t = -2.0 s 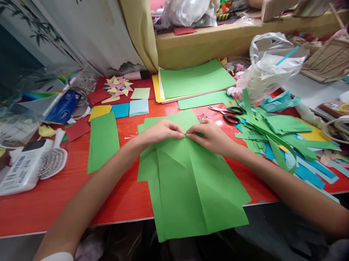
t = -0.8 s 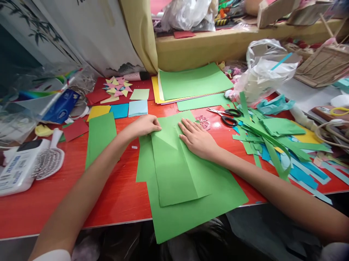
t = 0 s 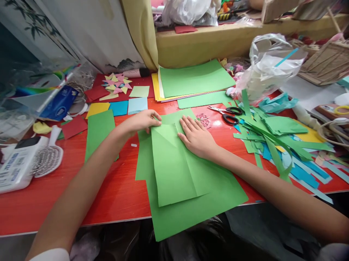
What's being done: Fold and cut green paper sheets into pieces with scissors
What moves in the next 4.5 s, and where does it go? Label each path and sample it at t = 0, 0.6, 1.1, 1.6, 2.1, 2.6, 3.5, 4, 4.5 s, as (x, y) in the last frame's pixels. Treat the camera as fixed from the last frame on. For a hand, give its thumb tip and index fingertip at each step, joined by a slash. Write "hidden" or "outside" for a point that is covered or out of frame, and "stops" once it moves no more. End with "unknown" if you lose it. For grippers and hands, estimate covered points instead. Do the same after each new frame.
creased green paper sheet: (185, 161) (186, 158) (188, 159) (190, 159) (191, 159) (192, 159) (193, 159) (188, 156) (187, 155)
left hand: (163, 125)/(161, 123) (159, 133)/(158, 125) (157, 132)/(158, 126) (158, 133)/(159, 127) (158, 133)/(159, 128) (158, 134)/(159, 128) (159, 135)/(159, 130) (153, 130)/(154, 124) (154, 131)/(154, 128)

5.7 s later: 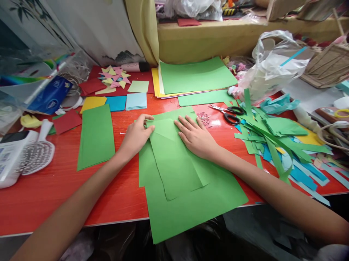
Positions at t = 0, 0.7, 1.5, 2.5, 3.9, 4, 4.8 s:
left hand: (154, 126)/(154, 121) (155, 130)/(154, 127) (154, 131)/(155, 132) (159, 132)/(157, 128) (158, 134)/(158, 127) (161, 133)/(160, 121) (154, 130)/(147, 133)

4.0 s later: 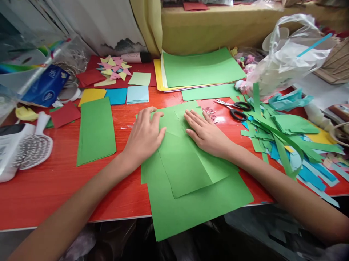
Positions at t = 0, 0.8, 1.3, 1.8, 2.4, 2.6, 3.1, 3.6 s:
left hand: (164, 128)/(163, 116) (156, 125)/(149, 129) (156, 127)/(149, 130) (156, 127)/(150, 132) (155, 128)/(149, 133) (155, 129)/(149, 133) (160, 126)/(154, 119) (160, 131)/(165, 125)
right hand: (186, 130)/(183, 115) (182, 137)/(182, 117) unknown

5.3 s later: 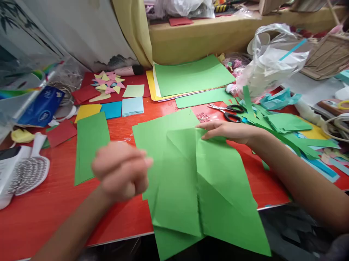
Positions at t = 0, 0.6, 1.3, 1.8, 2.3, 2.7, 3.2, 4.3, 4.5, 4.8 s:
creased green paper sheet: (201, 185) (188, 207) (187, 209) (186, 209) (186, 211) (187, 205) (189, 181) (192, 169) stops
left hand: (148, 149)/(151, 147) (180, 156)/(178, 159) (178, 155)/(179, 160) (177, 156)/(178, 161) (176, 159)/(179, 163) (173, 152)/(173, 156) (156, 138)/(157, 139) (153, 136)/(153, 137) (151, 137)/(157, 134) (150, 143)/(163, 132)
right hand: (200, 138)/(191, 131) (184, 154)/(182, 158) (182, 157)/(181, 161) (181, 159)/(179, 162) (182, 160)/(178, 163) (183, 150)/(180, 151) (176, 153)/(170, 135) (177, 140)/(173, 126) (179, 138)/(173, 125) (180, 137)/(173, 125)

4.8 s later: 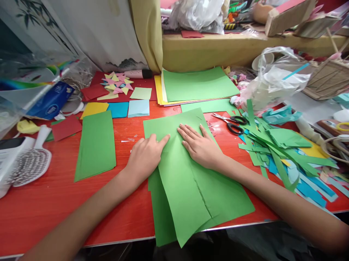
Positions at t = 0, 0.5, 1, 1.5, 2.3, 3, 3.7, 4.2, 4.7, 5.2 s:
creased green paper sheet: (195, 177) (195, 177) (194, 175) (193, 174) (194, 174) (193, 174) (196, 176) (199, 177) (202, 175) (191, 164)
left hand: (154, 146)/(167, 136) (161, 141)/(164, 132) (162, 143)/(166, 144) (161, 144)/(164, 148) (162, 146)/(163, 149) (165, 146)/(164, 146) (166, 152)/(165, 154) (167, 152)/(165, 154) (167, 153)/(165, 156) (164, 140)/(166, 141)

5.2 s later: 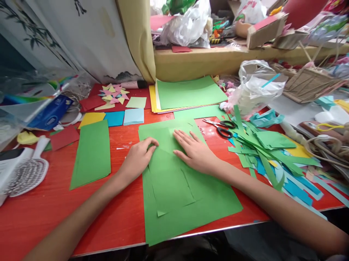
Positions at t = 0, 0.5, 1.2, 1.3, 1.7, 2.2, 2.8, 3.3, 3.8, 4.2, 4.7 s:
creased green paper sheet: (183, 169) (185, 168) (179, 158) stops
left hand: (157, 146)/(159, 147) (158, 151)/(156, 156) (156, 147)/(157, 141) (156, 148)/(158, 143) (156, 151)/(163, 141) (162, 154)/(166, 145) (159, 153)/(163, 143) (160, 155)/(162, 145) stops

